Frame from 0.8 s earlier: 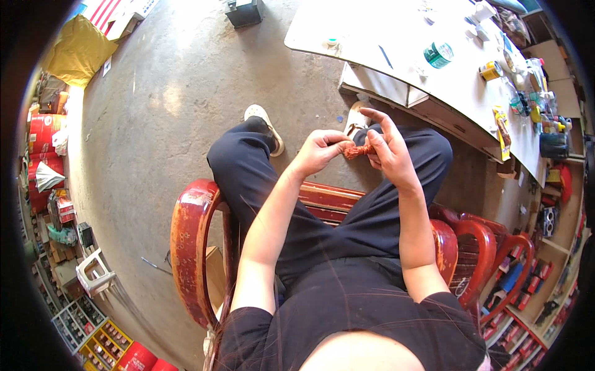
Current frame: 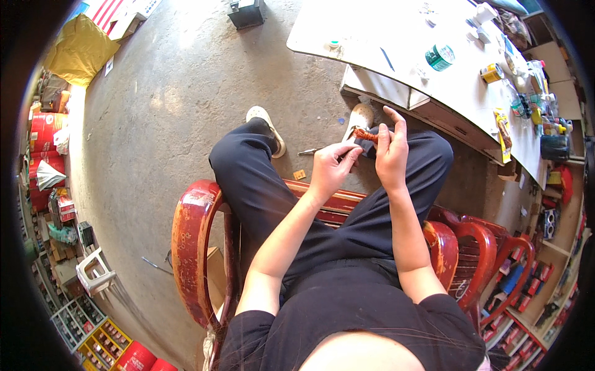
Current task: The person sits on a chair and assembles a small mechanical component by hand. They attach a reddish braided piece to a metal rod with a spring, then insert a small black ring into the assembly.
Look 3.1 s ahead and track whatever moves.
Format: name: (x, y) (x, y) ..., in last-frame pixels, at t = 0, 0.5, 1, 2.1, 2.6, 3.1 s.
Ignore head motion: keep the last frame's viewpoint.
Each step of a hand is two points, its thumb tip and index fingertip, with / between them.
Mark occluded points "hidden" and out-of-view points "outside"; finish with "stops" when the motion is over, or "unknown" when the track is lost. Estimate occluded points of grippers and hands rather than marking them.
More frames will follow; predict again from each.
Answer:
reddish braided copper piece: (366, 136) (355, 148) (335, 135) (320, 158) (323, 150) (320, 140)
metal rod with spring: (311, 151) (316, 154) (321, 158) hidden (325, 143) (324, 160)
left hand: (359, 152)/(359, 151) (351, 156)/(353, 134) (326, 137)/(326, 132) (312, 153)/(313, 157) (314, 143)/(312, 150) (303, 131)/(307, 141)
right hand: (383, 125)/(387, 109) (366, 131)/(363, 112) (338, 145)/(325, 138) (327, 134)/(331, 142) (329, 133)/(324, 129) (331, 136)/(329, 131)

